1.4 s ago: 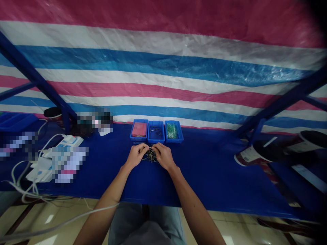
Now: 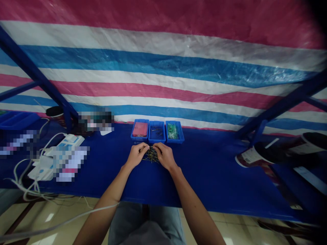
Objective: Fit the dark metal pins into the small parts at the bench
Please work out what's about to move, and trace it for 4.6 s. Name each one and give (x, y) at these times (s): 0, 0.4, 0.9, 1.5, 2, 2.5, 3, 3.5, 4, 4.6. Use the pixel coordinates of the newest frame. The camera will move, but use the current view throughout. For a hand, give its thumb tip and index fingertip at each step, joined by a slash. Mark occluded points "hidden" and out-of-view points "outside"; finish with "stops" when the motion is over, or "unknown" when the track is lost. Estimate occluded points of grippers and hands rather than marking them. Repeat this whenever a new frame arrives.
dark metal pin: (152, 147) (152, 147) (153, 147) (160, 131) hidden hidden hidden hidden hidden hidden
dark metal pin: hidden hidden hidden hidden hidden (163, 149) (163, 146) (152, 145) (152, 147) (152, 147)
left hand: (149, 147)/(148, 150) (149, 147)/(148, 151) (149, 147)/(149, 151) (145, 144)/(146, 148) (143, 142)/(145, 146) (144, 142)/(145, 146) (144, 142)/(146, 147) (149, 147)/(150, 147) stops
right hand: (155, 147)/(152, 148) (155, 147)/(152, 148) (156, 147)/(154, 149) (163, 133)/(162, 133) (168, 150)/(165, 149) (167, 150)/(163, 149) (169, 146)/(165, 145) (155, 143)/(152, 144) (155, 148)/(152, 147) (154, 148)/(151, 147)

